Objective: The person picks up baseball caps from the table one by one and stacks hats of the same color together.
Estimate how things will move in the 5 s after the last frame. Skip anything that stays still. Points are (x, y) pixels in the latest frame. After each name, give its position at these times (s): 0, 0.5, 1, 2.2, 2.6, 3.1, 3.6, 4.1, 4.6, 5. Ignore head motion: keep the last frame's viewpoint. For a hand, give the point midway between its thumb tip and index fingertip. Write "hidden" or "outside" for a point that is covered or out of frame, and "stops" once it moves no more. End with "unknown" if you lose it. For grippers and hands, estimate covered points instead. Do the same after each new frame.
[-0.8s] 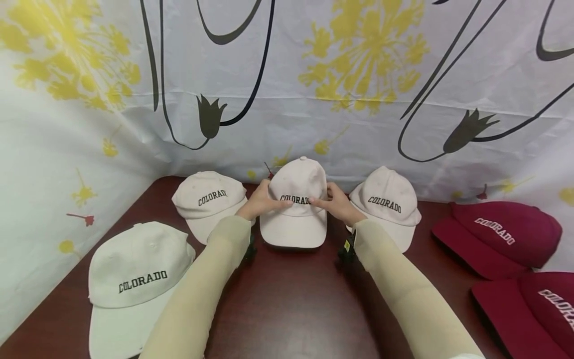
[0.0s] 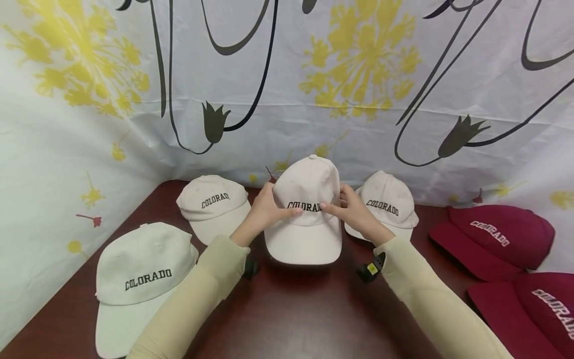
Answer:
pale pink baseball cap: (305, 209) (309, 232) (305, 285) (311, 303) (311, 302) (309, 324) stops
left hand: (294, 200) (297, 218) (294, 264) (275, 287) (276, 286) (270, 273) (246, 254) (219, 244) (195, 242) (175, 242)
right hand: (330, 197) (338, 214) (334, 258) (342, 279) (343, 279) (346, 261) (327, 231) (284, 220) (255, 222) (236, 231)

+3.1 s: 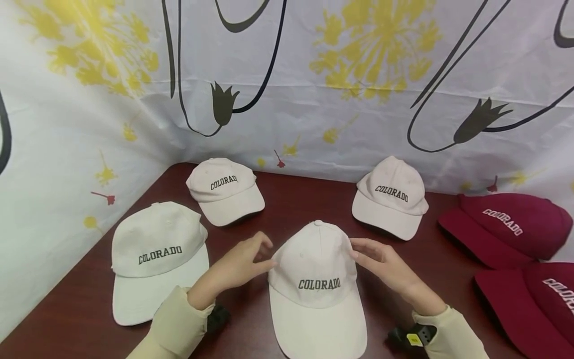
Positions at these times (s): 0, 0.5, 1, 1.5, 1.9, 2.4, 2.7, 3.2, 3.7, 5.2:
off-white baseball cap: (159, 260) (159, 260) (159, 260) (159, 260) (159, 260) (159, 260) (159, 260) (159, 260) (156, 266) (164, 249)
left hand: (278, 256) (254, 237) (228, 227) (205, 225) (185, 224) (168, 227) (156, 231) (136, 240) unknown
right hand: (354, 247) (335, 217) (292, 205) (263, 207) (245, 215) (218, 230) (206, 238) (192, 249) (191, 247) (205, 239)

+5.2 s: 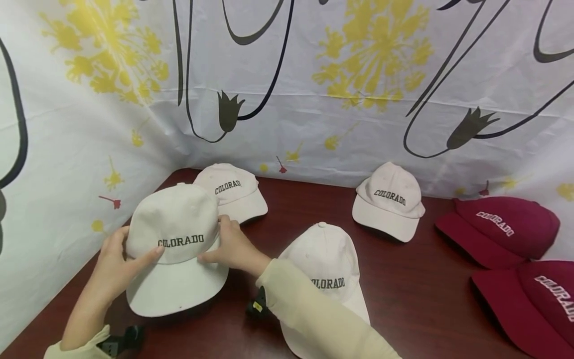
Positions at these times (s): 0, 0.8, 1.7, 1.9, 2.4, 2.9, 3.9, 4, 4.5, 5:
off-white baseball cap: (176, 248) (233, 218) (314, 233) (317, 237) (324, 249) (325, 264) (322, 274) (322, 276) (321, 280) (321, 284)
left hand: (154, 238) (210, 205) (293, 219) (298, 224) (305, 232) (307, 248) (300, 265) (299, 267) (299, 273) (299, 277)
right hand: (213, 239) (273, 215) (348, 232) (351, 238) (355, 249) (357, 265) (351, 279) (351, 280) (354, 286) (354, 292)

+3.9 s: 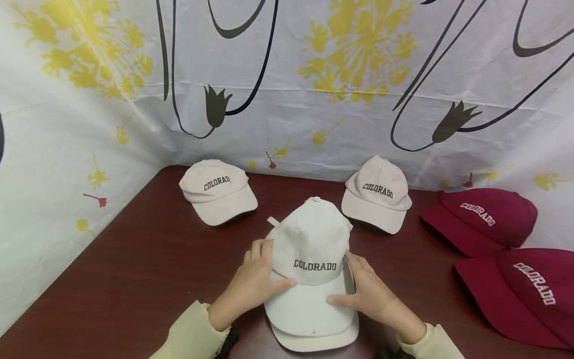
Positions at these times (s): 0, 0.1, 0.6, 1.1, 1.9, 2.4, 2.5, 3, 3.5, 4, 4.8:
off-white baseball cap: (311, 267) (311, 269) (310, 274) (311, 277) (310, 276) (304, 278) stops
left hand: (289, 259) (289, 261) (288, 267) (289, 271) (267, 244) (250, 225) (244, 220) (218, 202) (206, 194) (205, 191) (209, 190)
right hand: (339, 271) (339, 273) (342, 278) (342, 284) (347, 262) (325, 221) (318, 217) (280, 200) (234, 198) (230, 187) (240, 190)

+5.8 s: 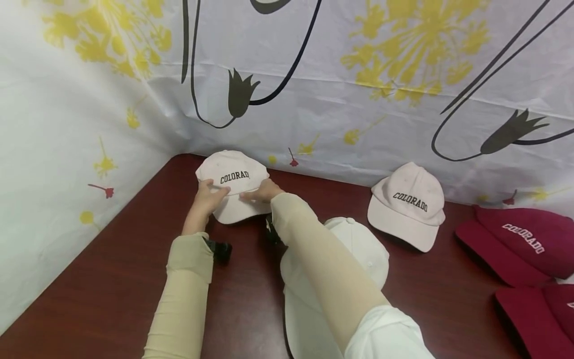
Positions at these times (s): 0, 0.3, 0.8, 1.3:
pale pink cap with incomplete lettering: (233, 184) (235, 185) (233, 183) (241, 165)
left hand: (224, 184) (220, 184) (213, 177) (218, 159)
right hand: (257, 190) (262, 189) (260, 185) (267, 156)

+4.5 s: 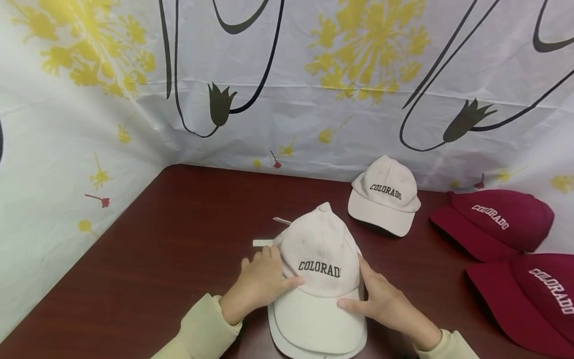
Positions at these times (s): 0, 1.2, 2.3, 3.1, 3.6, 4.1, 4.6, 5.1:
pale pink baseball cap: (384, 195) (384, 195) (384, 195) (384, 195) (384, 195) (384, 195) (400, 191) (399, 190)
left hand: (294, 265) (335, 220) (439, 212) (430, 191) (398, 188) (383, 190) (379, 194) (379, 194)
right hand: (350, 273) (405, 258) (481, 230) (454, 203) (438, 201) (427, 207) (421, 208) (418, 206)

